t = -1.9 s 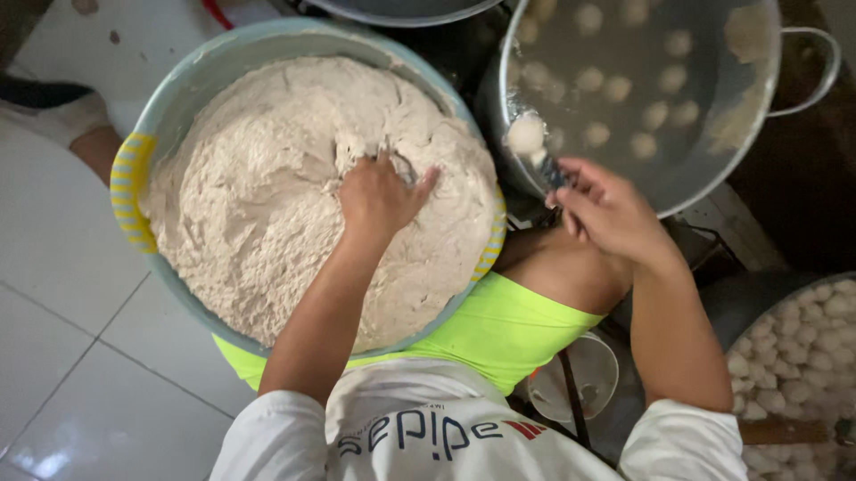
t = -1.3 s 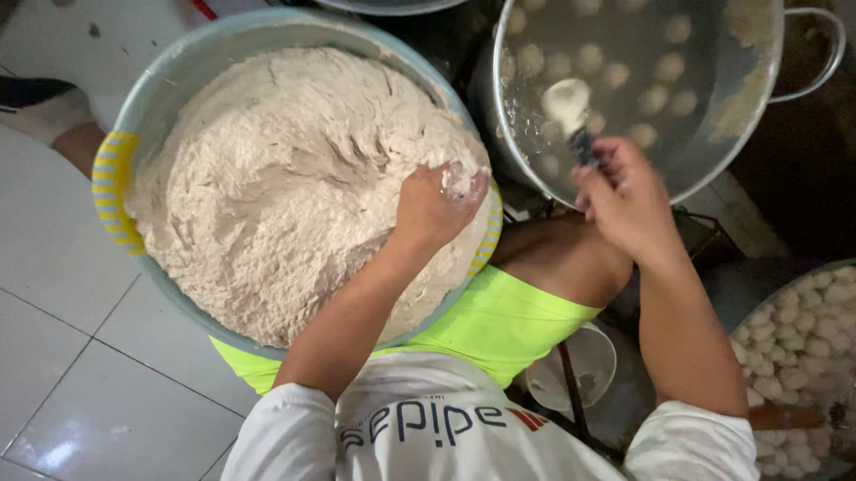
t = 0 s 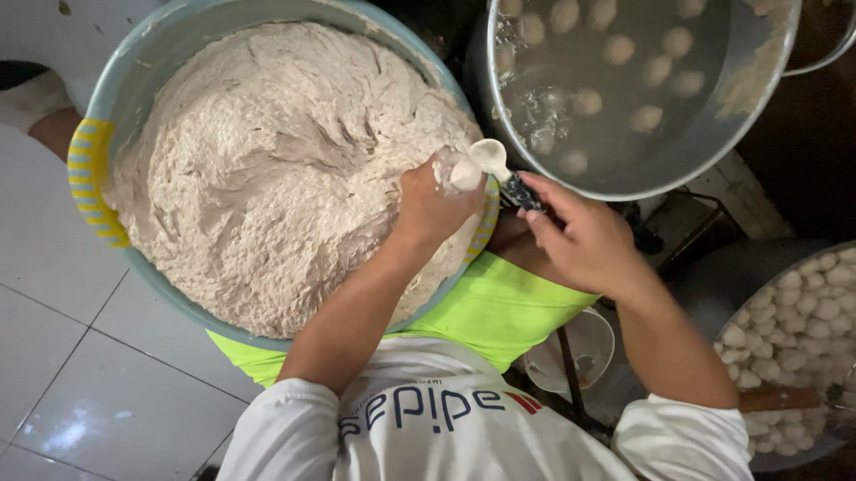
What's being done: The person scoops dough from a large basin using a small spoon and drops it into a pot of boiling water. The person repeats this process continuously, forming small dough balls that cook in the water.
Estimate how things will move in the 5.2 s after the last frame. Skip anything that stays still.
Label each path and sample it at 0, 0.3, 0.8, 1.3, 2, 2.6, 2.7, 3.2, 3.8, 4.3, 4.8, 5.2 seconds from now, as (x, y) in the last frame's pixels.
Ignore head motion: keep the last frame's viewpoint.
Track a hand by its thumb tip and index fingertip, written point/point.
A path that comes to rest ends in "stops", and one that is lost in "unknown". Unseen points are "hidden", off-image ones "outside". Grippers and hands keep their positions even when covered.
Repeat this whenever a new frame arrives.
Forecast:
small white spoon with dark handle: (508, 182) (498, 204) (577, 122) (492, 205) (551, 94) (518, 174) (513, 172) (547, 146) (505, 187) (571, 121) (509, 192) (506, 196)
left hand: (484, 176)/(467, 162) (472, 184)/(454, 161) (476, 170)/(454, 160) (473, 195)/(460, 177) (462, 165)/(407, 132) (484, 167)/(465, 150) (484, 171)/(465, 156) (477, 166)/(442, 164) (484, 176)/(471, 162) (479, 177)/(442, 166) (485, 181)/(470, 167) (494, 178)/(463, 162)
right hand: (536, 216)/(528, 178) (529, 228)/(509, 193) (582, 161)/(580, 127) (513, 237)/(497, 200) (566, 132)/(574, 95) (549, 197)/(538, 174) (537, 209)/(529, 175) (564, 178)/(555, 141) (528, 220)/(519, 179) (583, 157)/(583, 117) (532, 226)/(527, 185) (534, 224)/(520, 193)

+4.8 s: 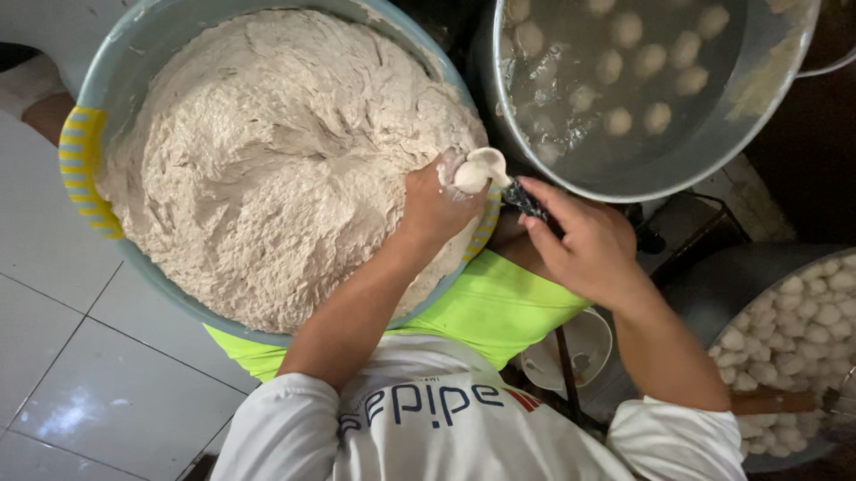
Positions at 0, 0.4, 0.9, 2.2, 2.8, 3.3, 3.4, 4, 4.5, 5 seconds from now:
small white spoon with dark handle: (510, 190) (507, 194) (574, 82) (533, 155) (507, 182) (565, 135) (564, 129) (497, 194) (590, 86) (598, 111)
left hand: (486, 177)/(471, 163) (495, 174)/(464, 157) (421, 101)/(377, 87) (480, 162)/(440, 150) (483, 172)/(466, 156) (481, 162)/(446, 150) (478, 155)/(451, 147) (474, 182)/(466, 160) (229, 160)/(187, 164) outside/(176, 9)
right hand: (533, 225)/(528, 183) (535, 222)/(521, 190) (581, 121)/(592, 78) (556, 190)/(546, 150) (530, 215)/(522, 172) (577, 174)/(574, 128) (587, 159)/(586, 115) (519, 223)/(503, 185) (595, 124)/(601, 84) (604, 143)/(614, 103)

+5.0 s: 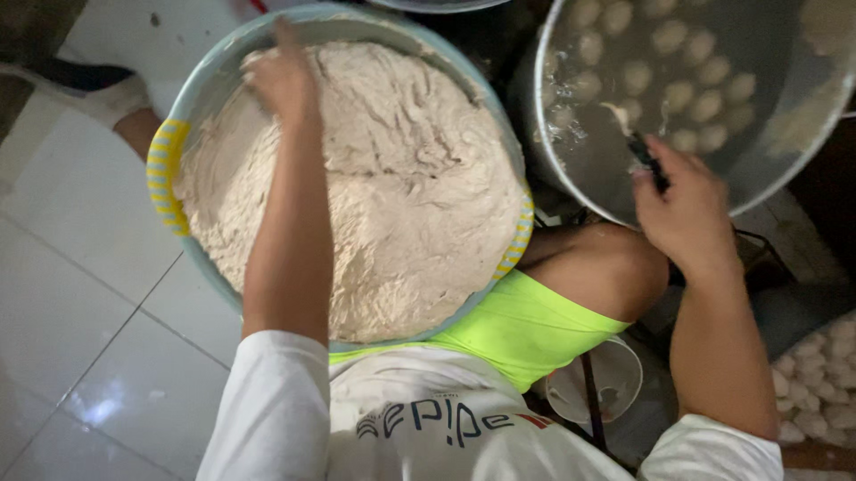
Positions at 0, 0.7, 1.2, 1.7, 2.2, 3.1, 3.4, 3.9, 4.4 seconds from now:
small white spoon with dark handle: (635, 142) (558, 205) (550, 204) (576, 193) (537, 214) (625, 124) (550, 203) (596, 164) (549, 203)
left hand: outside/(256, 41) (516, 190)/(494, 181) (507, 193)/(481, 178) (520, 190)/(500, 186) (506, 199)/(479, 179) (517, 173)/(502, 175) (523, 189)/(506, 180) (522, 187)/(485, 175) (523, 193)/(505, 181)
right hand: (641, 172)/(651, 135) (582, 235)/(577, 199) (577, 235)/(563, 201) (596, 222)/(596, 190) (565, 242)/(549, 212) (627, 171)/(635, 144) (574, 243)/(570, 209) (612, 203)/(610, 169) (575, 245)/(566, 202)

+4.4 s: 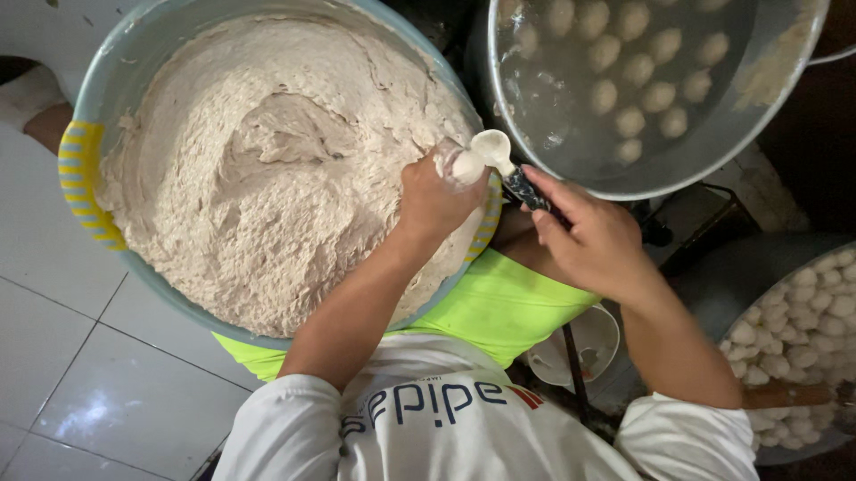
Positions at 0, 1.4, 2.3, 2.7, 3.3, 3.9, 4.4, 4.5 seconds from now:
small white spoon with dark handle: (514, 176) (499, 188) (581, 77) (508, 179) (567, 122) (494, 194) (577, 110) (583, 116)
left hand: (487, 167)/(467, 156) (475, 185)/(431, 145) (478, 144)/(458, 153) (484, 167)/(467, 152) (478, 156)/(450, 152) (475, 179)/(464, 158) (477, 159)/(453, 149) (476, 158)/(456, 153)
right hand: (543, 218)/(531, 174) (525, 216)/(506, 186) (588, 119)/(596, 86) (535, 220)/(526, 179) (586, 153)/(586, 116) (517, 225)/(500, 189) (587, 146)/(587, 106) (582, 159)/(582, 121)

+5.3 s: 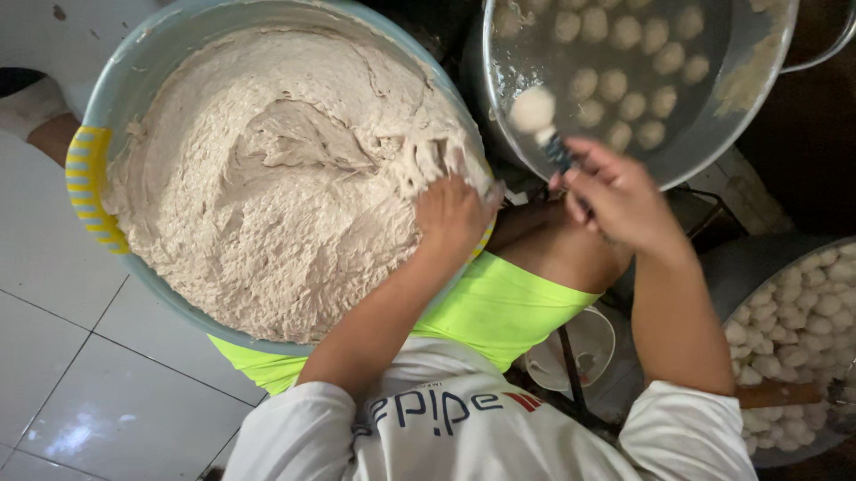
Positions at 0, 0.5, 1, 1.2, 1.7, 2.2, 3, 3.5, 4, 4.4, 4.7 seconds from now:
small white spoon with dark handle: (552, 144) (558, 83) (593, 89) (519, 167) (520, 159) (531, 156) (566, 118) (496, 182) (553, 109) (598, 93) (609, 108)
left hand: (499, 178)/(453, 164) (432, 99)/(384, 84) (469, 139)/(445, 133) (474, 151)/(458, 138) (473, 156)/(436, 141) (477, 151)/(461, 142) (474, 146)/(444, 140) (481, 164)/(471, 156) (277, 141)/(267, 165) (92, 28)/(139, 62) outside
right hand: (568, 178)/(555, 146) (563, 122)/(571, 81) (596, 135)/(595, 106) (552, 191)/(539, 167) (550, 189)/(534, 164) (557, 183)/(549, 153) (584, 149)/(584, 122) (525, 215)/(514, 187) (570, 140)/(562, 118) (608, 124)/(613, 98) (615, 138)/(623, 109)

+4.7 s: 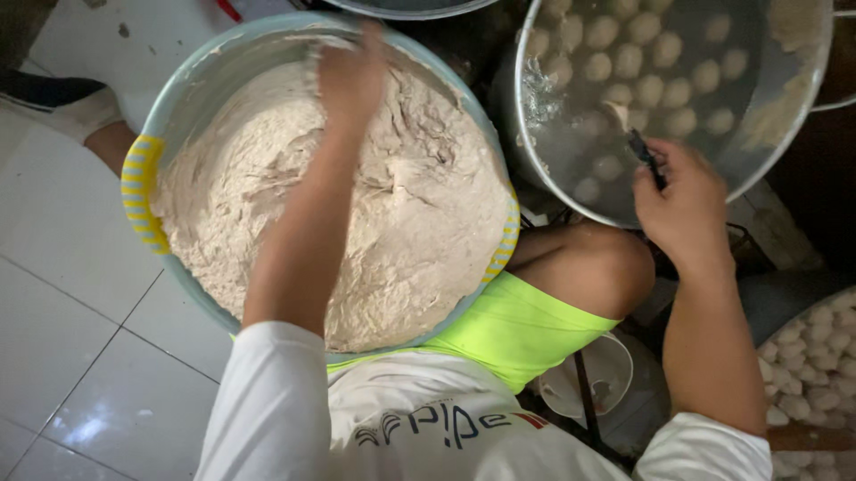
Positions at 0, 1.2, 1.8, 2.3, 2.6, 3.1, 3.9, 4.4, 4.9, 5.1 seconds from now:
small white spoon with dark handle: (635, 139) (537, 205) (590, 147) (531, 203) (514, 226) (593, 131) (516, 228) (588, 139) (525, 217) (515, 233)
left hand: (385, 6)/(330, 22) (484, 201)/(468, 173) (493, 172)/(480, 175) (505, 198)/(486, 183) (494, 211)/(473, 175) (497, 185)/(471, 177) (492, 212)/(475, 188) (497, 195)/(470, 187) (504, 208)/(489, 195) (500, 221)/(478, 193)
right hand: (640, 168)/(649, 141) (564, 234)/(550, 207) (605, 180)/(605, 148) (555, 240)/(551, 201) (537, 255)/(525, 219) (607, 159)/(615, 130) (543, 258)/(530, 229) (602, 163)/(609, 136) (550, 256)/(544, 221) (543, 261)/(527, 233)

